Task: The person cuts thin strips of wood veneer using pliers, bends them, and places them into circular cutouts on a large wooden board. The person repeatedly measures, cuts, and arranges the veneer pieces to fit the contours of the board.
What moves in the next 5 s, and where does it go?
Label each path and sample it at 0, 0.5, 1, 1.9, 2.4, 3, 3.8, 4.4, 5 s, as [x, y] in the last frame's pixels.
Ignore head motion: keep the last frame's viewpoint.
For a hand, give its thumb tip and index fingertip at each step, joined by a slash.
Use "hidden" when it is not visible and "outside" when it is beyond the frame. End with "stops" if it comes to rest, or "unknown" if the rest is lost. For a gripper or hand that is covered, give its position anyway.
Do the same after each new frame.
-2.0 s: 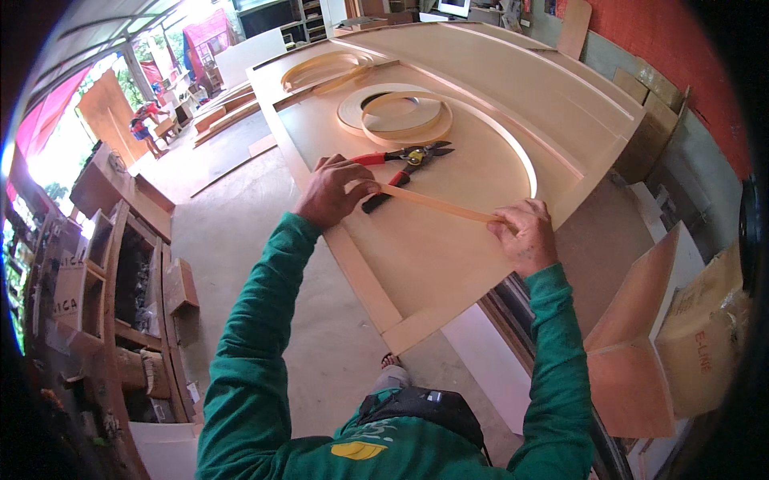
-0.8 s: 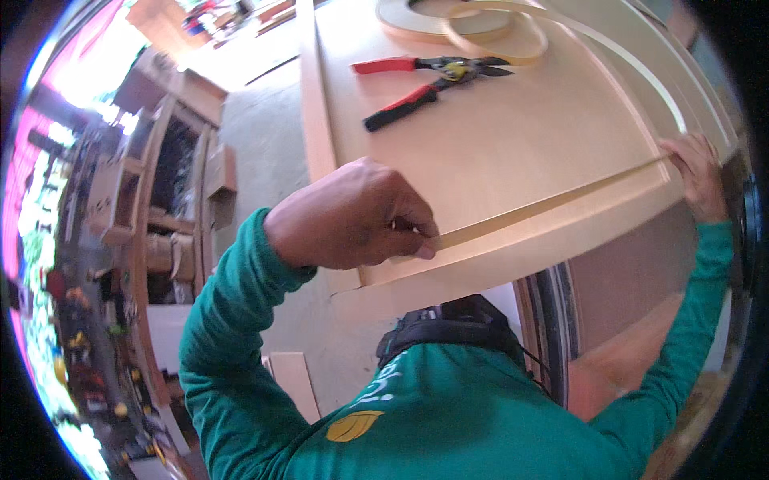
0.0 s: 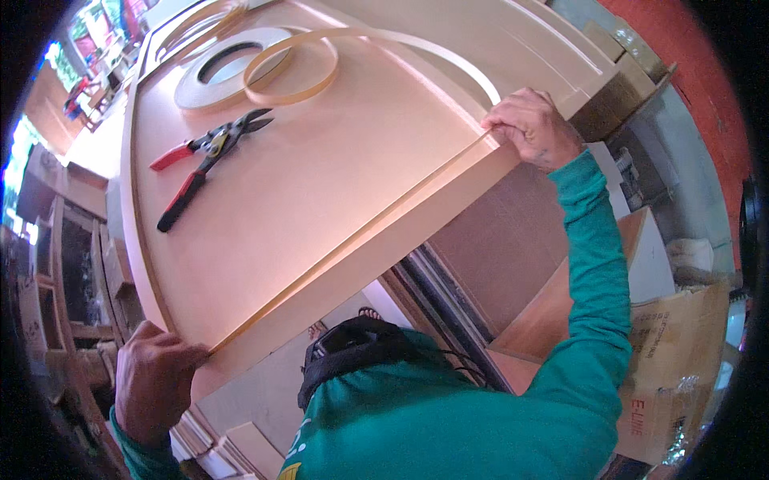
curved veneer strip: [354, 238] [377, 222] [382, 221] [317, 221] [223, 315] [167, 283] hidden [131, 474] [132, 410]
left hand: [194, 362]/[203, 356] [191, 351]/[195, 354] [182, 359]/[190, 362] [131, 350]/[132, 341] [158, 356]/[135, 317] [186, 295]/[141, 255] [177, 268]/[210, 278] [200, 256]/[213, 267] [207, 266]/[210, 268]
right hand: [498, 128]/[492, 123] [511, 129]/[510, 126] [508, 137]/[508, 128] [498, 103]/[500, 96] [274, 199]/[272, 192] [197, 257]/[204, 246] [208, 244]/[199, 241] [215, 243]/[202, 237] [181, 161]/[222, 136]

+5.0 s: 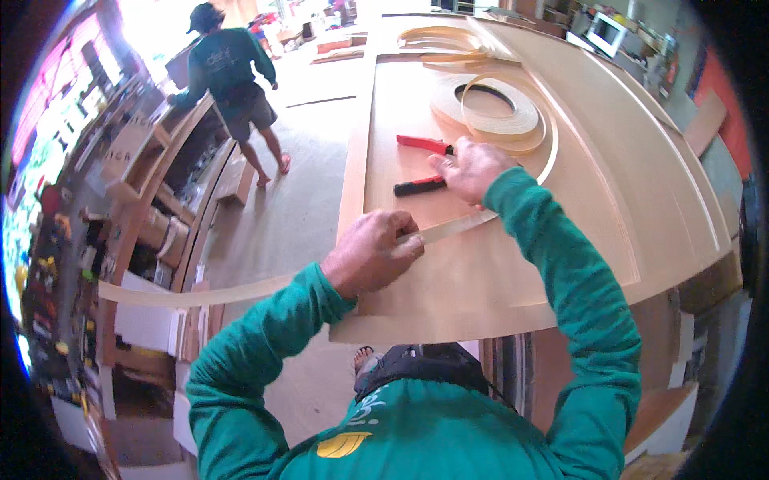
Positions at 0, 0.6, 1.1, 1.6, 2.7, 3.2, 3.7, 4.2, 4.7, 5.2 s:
red and black snips: [433, 162] [461, 157] [569, 192] [630, 434] [490, 419] [533, 412] [614, 266] [524, 161] [498, 156] [472, 158]
curved veneer strip: [228, 294] [264, 247] [210, 260] [205, 260] [198, 319] [267, 302] [288, 245] [260, 181] [271, 173] [247, 188]
left hand: [417, 243]/[408, 245] [439, 252]/[431, 247] [433, 242]/[429, 240] [420, 227]/[412, 228] [407, 222]/[396, 231] [488, 196]/[474, 202] [521, 155]/[506, 156] [466, 80]/[454, 78] [460, 89]/[451, 89] [433, 94]/[429, 94]
right hand: [432, 154]/[463, 158] [467, 168]/[467, 171] [586, 267]/[594, 223] [618, 479]/[639, 426] [478, 432]/[474, 424] [512, 419]/[527, 398] [584, 354]/[592, 300] [525, 248]/[530, 218] [494, 236]/[517, 181] [471, 238]/[500, 179]

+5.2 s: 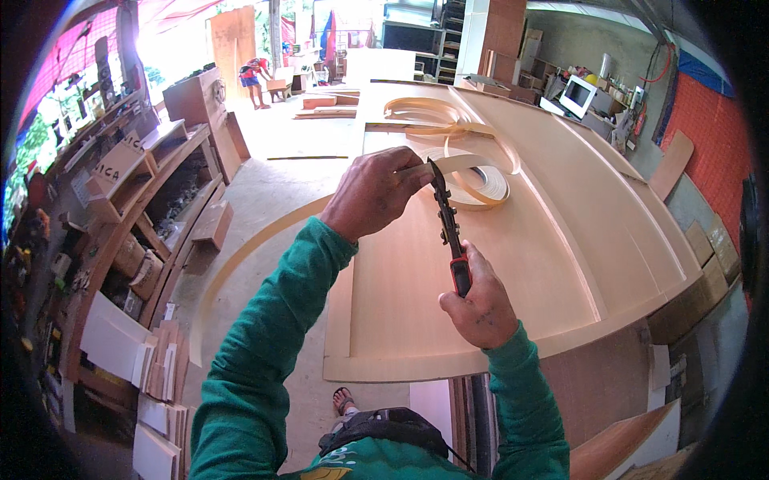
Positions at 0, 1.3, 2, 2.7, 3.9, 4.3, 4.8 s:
red and black snips: [449, 228] [447, 244] [477, 265] [505, 265] [492, 266] stops
curved veneer strip: [258, 238] [253, 255] [249, 289] [219, 251] [256, 307] [263, 301] [270, 299]
left hand: [423, 175]/[419, 174] [425, 193]/[421, 188] [405, 214]/[402, 210] [405, 242]/[400, 233] [368, 250]/[385, 244] [387, 269]/[385, 253] [381, 266]/[380, 255]
right hand: [447, 294]/[472, 245] [447, 301]/[462, 263] [489, 305]/[500, 284] [507, 294]/[535, 255] [499, 305]/[531, 257] [507, 204]/[520, 201] [545, 195]/[550, 194]

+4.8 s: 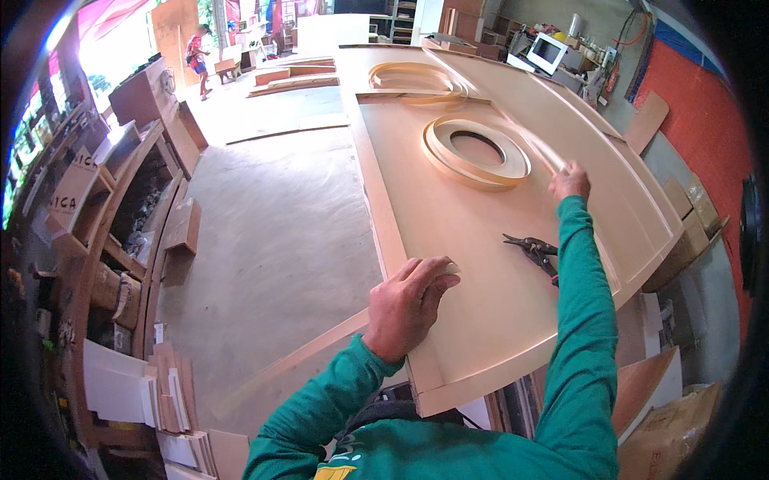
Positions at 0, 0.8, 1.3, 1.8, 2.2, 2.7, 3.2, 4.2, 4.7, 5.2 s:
roll of veneer edging: [476, 151] [490, 158] [514, 171] [498, 165] [489, 161] [491, 165] [490, 170] [473, 168] [475, 170] [486, 163]
curved veneer strip: [318, 344] [359, 382] [401, 369] [336, 340] [342, 336] [288, 270] [312, 228] [316, 318] [317, 308] [293, 307]
left hand: [447, 279]/[444, 266] [474, 217]/[472, 191] [440, 181]/[387, 140] [256, 227]/[251, 134] [242, 200]/[247, 156] [187, 175]/[187, 118] [93, 137]/[99, 91] [136, 240]/[140, 206] [113, 248]/[117, 208] [51, 301]/[43, 271]
right hand: [560, 168]/[563, 167] [478, 181]/[479, 149] [427, 188]/[388, 135] [273, 244]/[249, 183] [265, 277]/[260, 216] [342, 301]/[337, 269] [370, 289]/[404, 268] [353, 322]/[340, 300] [357, 309]/[359, 304] [430, 285]/[432, 276]

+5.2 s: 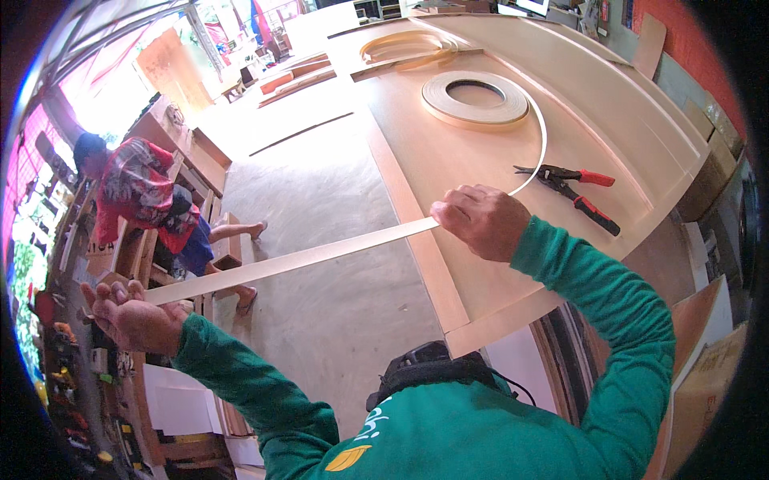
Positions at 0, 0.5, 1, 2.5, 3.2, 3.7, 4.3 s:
red and black snips: [564, 184] [564, 184] [564, 184] [564, 184] [561, 183] [573, 171] [556, 181]
curved veneer strip: [306, 257] [344, 283] [327, 388] [356, 372] [350, 378] [364, 356] [379, 331]
left hand: [96, 302]/[87, 281] [140, 333]/[134, 317] [444, 271]/[415, 225] [495, 215]/[491, 230] [495, 196]/[486, 212] [498, 148]/[488, 164] [505, 148]/[498, 157]
right hand: [443, 222]/[442, 212] [474, 215]/[476, 205] [468, 250]/[471, 239] [576, 169]/[582, 134] [596, 217]/[587, 170] [609, 229]/[589, 212] [594, 240]/[570, 208]

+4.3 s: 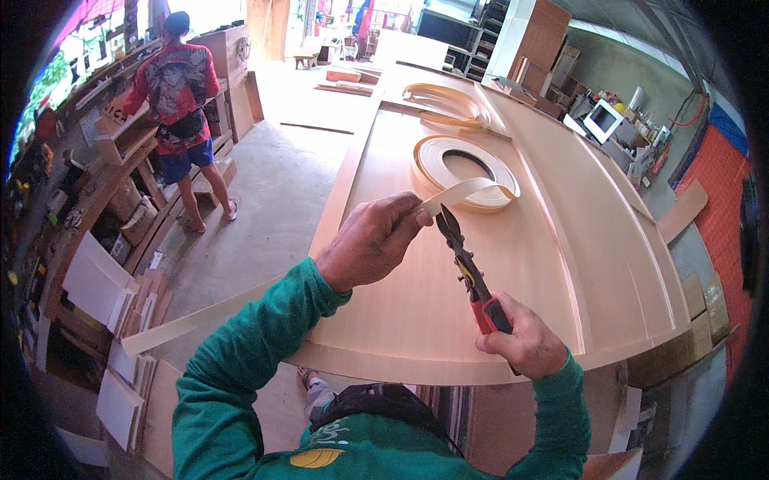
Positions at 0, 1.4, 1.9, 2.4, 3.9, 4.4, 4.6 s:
red and black snips: [469, 269] [459, 268] [457, 279] [526, 272] [546, 283] stops
curved veneer strip: [246, 300] [238, 308] [224, 313] [235, 262] [449, 237] stops
curved veneer strip: hidden hidden [227, 316] [245, 266] [393, 261] [196, 262] [180, 327]
left hand: [426, 212]/[420, 219] [426, 218]/[417, 229] [418, 219]/[413, 223] [461, 221]/[459, 218] [529, 331]/[550, 317] [92, 135]/[108, 125] [92, 249]/[98, 242]
right hand: [477, 342]/[477, 303] [464, 330]/[479, 301] [471, 330]/[488, 302] [530, 313]/[554, 286] [539, 309]/[577, 297] [561, 273]/[578, 247] [527, 234]/[532, 215]

